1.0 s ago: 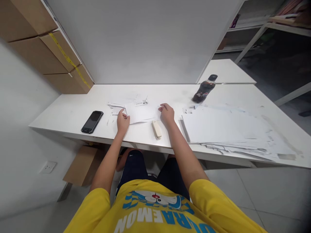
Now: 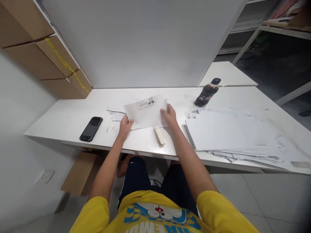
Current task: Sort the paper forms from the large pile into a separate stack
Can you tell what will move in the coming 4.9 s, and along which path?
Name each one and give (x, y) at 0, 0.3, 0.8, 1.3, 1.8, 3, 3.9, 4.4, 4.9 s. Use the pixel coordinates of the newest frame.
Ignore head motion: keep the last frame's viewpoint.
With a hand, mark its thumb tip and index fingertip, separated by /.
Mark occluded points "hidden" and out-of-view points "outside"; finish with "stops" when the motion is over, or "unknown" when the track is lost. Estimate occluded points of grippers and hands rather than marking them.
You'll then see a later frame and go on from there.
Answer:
white paper form with portrait photo: (146, 113) (146, 112) (149, 113) (148, 107) (186, 163) (184, 159) (212, 142) (231, 131) (231, 131)
left hand: (135, 119)/(133, 115) (134, 118)/(132, 114) (134, 117)/(129, 111) (133, 117)/(134, 114) (168, 136)/(170, 128) (170, 142)/(174, 130) (169, 143)/(171, 131) (140, 115)/(133, 104) (148, 126)/(149, 125)
right hand: (161, 110)/(162, 106) (162, 109)/(162, 108) (163, 112)/(165, 106) (164, 112)/(164, 111) (211, 177)/(209, 171) (207, 173)/(206, 166) unknown

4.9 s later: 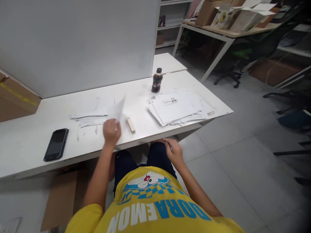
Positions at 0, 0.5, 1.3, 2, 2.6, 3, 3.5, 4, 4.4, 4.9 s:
white paper form with faint print: (115, 111) (133, 121) (133, 120) (123, 126) (129, 128) (147, 144) (148, 140) (147, 136) (147, 136) (197, 105)
left hand: (118, 123)/(119, 122) (117, 111)/(112, 108) (132, 130)/(136, 122) (115, 130)/(109, 122) (118, 134)/(112, 131) (110, 143)/(112, 140) (136, 133)/(137, 125) stops
right hand: (165, 143)/(161, 139) (152, 133)/(148, 132) (144, 122)/(142, 122) (142, 124)/(140, 122) (148, 128)/(145, 124) (164, 143)/(159, 137) (165, 138)/(161, 132) (162, 136)/(158, 131) (162, 138)/(158, 130) (218, 107)/(215, 104)

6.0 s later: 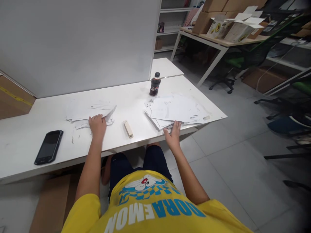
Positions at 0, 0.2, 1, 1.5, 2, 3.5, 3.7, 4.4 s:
white paper form with QR code: (95, 109) (95, 109) (132, 136) (134, 138) (142, 136) (136, 143) (135, 141) (133, 136)
white paper form with round stamp: hidden hidden hidden hidden hidden (79, 111) (80, 120) (80, 120)
left hand: (105, 118)/(104, 116) (104, 117)/(105, 115) (142, 152)/(148, 147) (119, 145)/(106, 138) (100, 124)/(98, 122) (80, 117)/(72, 115) (105, 129)/(96, 122) (117, 140)/(110, 132)
right hand: (166, 128)/(177, 119) (172, 124)/(180, 116) (147, 138)/(145, 135) (151, 140)/(151, 136) (158, 135)/(157, 132) (152, 137)/(153, 138) (153, 135)/(154, 136) (150, 134)/(149, 132)

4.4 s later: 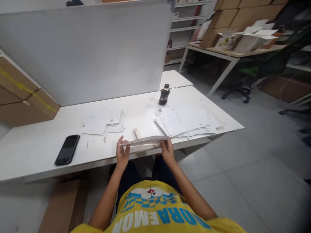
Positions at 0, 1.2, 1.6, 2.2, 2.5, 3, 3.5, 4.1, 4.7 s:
white paper form with QR code: (145, 141) (146, 141) (151, 148) (148, 140) (150, 140) (148, 153) (154, 154) stops
left hand: (129, 145)/(123, 137) (128, 143)/(119, 134) (131, 146)/(130, 141) (133, 148)/(133, 145) (131, 147)/(131, 146) (130, 155)/(126, 150) (134, 155)/(129, 147) (133, 153)/(128, 145) (131, 152)/(127, 146)
right hand: (161, 141)/(160, 139) (165, 142)/(163, 142) (165, 142)/(164, 139) (167, 144)/(165, 144) (167, 143)/(165, 143) (168, 154)/(166, 151) (173, 154)/(171, 148) (156, 148)/(151, 140) (144, 147)/(140, 147)

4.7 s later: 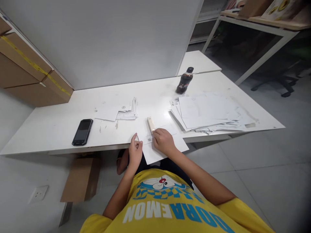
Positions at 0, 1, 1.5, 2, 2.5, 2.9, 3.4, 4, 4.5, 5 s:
white paper form with QR code: (164, 145) (195, 118) (209, 105) (210, 109) stops
white paper form with round stamp: (107, 111) (108, 111) (110, 110) (136, 123) (153, 128) (158, 132) (153, 134) (150, 130) (153, 136) (157, 134)
left hand: (142, 141)/(137, 134) (124, 109)/(122, 104) (121, 108)/(121, 105) (134, 131)/(136, 127) (130, 144)/(137, 134) (146, 148)/(154, 141) (146, 150)/(153, 143) (140, 144)/(149, 140) (139, 140)/(127, 130) (136, 137)/(135, 135)

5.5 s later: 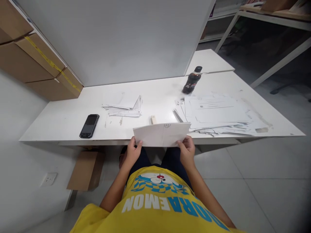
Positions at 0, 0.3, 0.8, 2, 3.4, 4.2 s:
white paper form with round stamp: (161, 135) (167, 147) (160, 143) (150, 146) (215, 111) (215, 111)
left hand: (141, 142)/(140, 139) (148, 152)/(144, 142) (149, 147)/(146, 142) (140, 147)/(136, 137) (164, 145)/(171, 139) (141, 123)/(138, 130)
right hand: (178, 141)/(180, 139) (185, 150)/(189, 141) (175, 140)/(170, 132) (160, 157)/(151, 145) (167, 132)/(166, 128) (177, 130)/(176, 130)

